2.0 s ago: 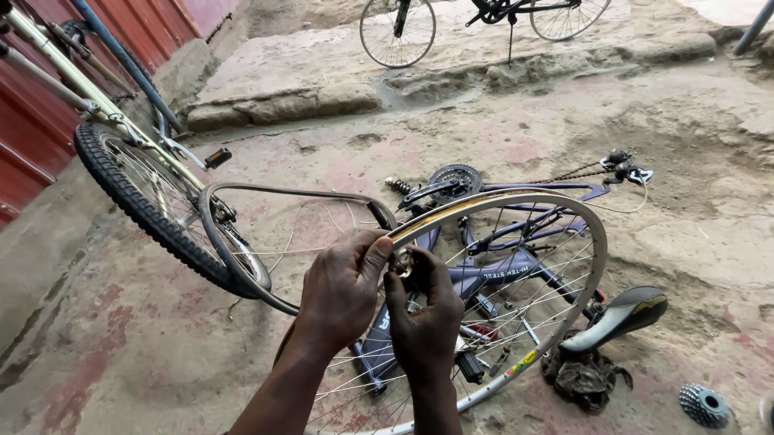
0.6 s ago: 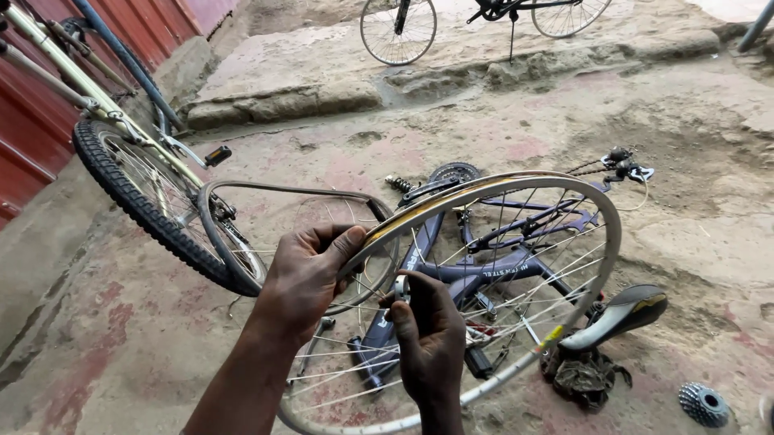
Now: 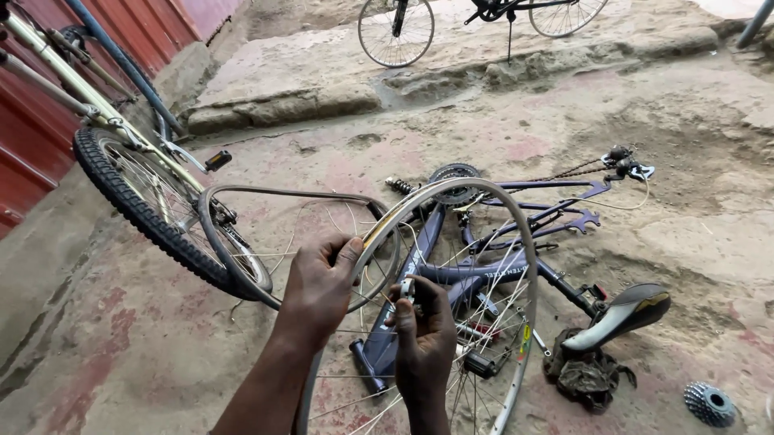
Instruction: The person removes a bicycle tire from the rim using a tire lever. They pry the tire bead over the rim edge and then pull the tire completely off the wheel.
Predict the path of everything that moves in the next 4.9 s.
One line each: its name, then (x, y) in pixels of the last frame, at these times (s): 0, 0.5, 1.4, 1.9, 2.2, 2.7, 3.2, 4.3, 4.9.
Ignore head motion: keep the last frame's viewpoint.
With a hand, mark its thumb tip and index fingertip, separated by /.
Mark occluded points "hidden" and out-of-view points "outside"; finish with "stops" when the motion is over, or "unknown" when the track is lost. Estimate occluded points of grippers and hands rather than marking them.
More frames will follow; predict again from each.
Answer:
silver spoked bicycle wheel: (435, 326) (441, 330) (443, 328) (454, 329) (436, 331) (444, 342) (385, 369) (379, 382) (376, 396)
orange rim tape strip: (405, 205) (404, 209) (403, 209) (428, 210) (436, 217) (429, 237) (404, 252) (404, 284) (403, 292)
small metal tool: (408, 289) (394, 289) (390, 290) (414, 289) (458, 324) hidden hidden hidden hidden
left hand: (360, 244)/(375, 253) (369, 270)/(351, 254) (366, 267)/(361, 261) (389, 260)/(392, 250) (378, 263)/(399, 248) (364, 262)/(389, 246) (348, 289)/(375, 269) (331, 404)/(355, 364) (321, 398)/(320, 397)
right hand: (397, 301)/(404, 280) (387, 302)/(392, 285) (393, 301)/(381, 290) (408, 304)/(413, 283) (476, 310)/(478, 292) (400, 309)/(394, 297) (392, 308)/(391, 302) (410, 292)/(403, 310) (403, 302)/(395, 315)

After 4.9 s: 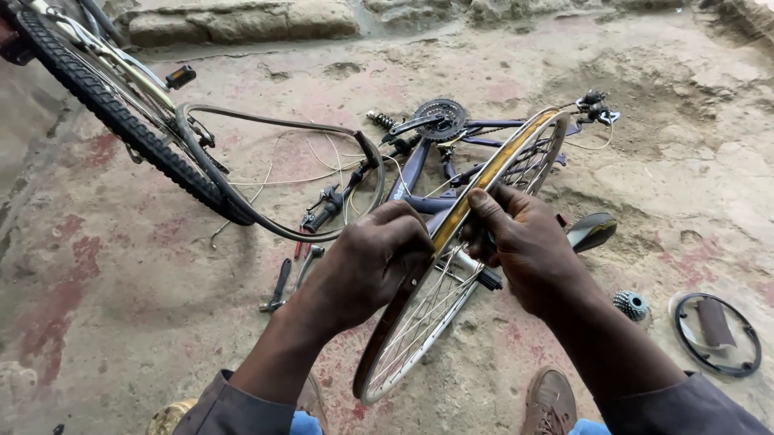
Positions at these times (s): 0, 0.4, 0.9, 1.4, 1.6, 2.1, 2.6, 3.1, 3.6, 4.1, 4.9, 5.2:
silver spoked bicycle wheel: (460, 260) (455, 263) (453, 267) (446, 261) (446, 259) (455, 263) (448, 261) (419, 264) (381, 264) (355, 255) (318, 250) (373, 253)
orange rim tape strip: (486, 181) (460, 145) (445, 156) (483, 202) (482, 195) (488, 215) (505, 150) (663, 135) (694, 209) (486, 256) (507, 247) (635, 161)
left hand: (426, 256)/(426, 256) (369, 158)/(376, 158) (350, 159)/(361, 162) (404, 187)/(407, 186) (403, 186)/(406, 180) (421, 204)/(424, 198) (415, 192)/(423, 192) (371, 203)/(361, 205) (331, 212)/(342, 177) (357, 210)/(326, 182) (366, 213)/(365, 196) (313, 189)/(299, 183)
right hand: (475, 194)/(463, 207) (459, 194)/(455, 223) (457, 197)/(451, 225) (417, 247)/(422, 270) (470, 231)/(471, 246) (501, 182)/(483, 187) (512, 170)/(497, 187) outside/(751, 119) outside (490, 277)/(496, 259) (532, 221)/(525, 236) (728, 125)/(712, 123)

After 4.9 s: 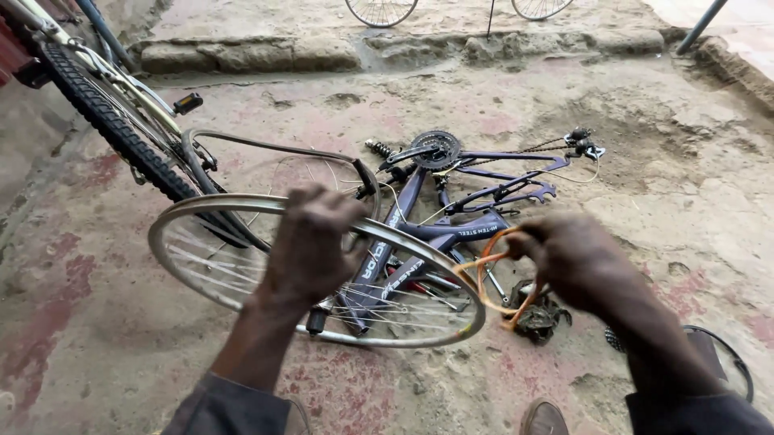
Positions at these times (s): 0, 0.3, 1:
silver spoked bicycle wheel: (317, 273) (369, 276) (375, 271)
orange rim tape strip: (493, 272) (605, 196) (517, 256)
left hand: (363, 238)/(362, 223) (315, 216)/(302, 210) (345, 221)/(327, 203)
right hand: (515, 248)/(510, 262) (680, 167)/(667, 165) (496, 274)/(520, 270)

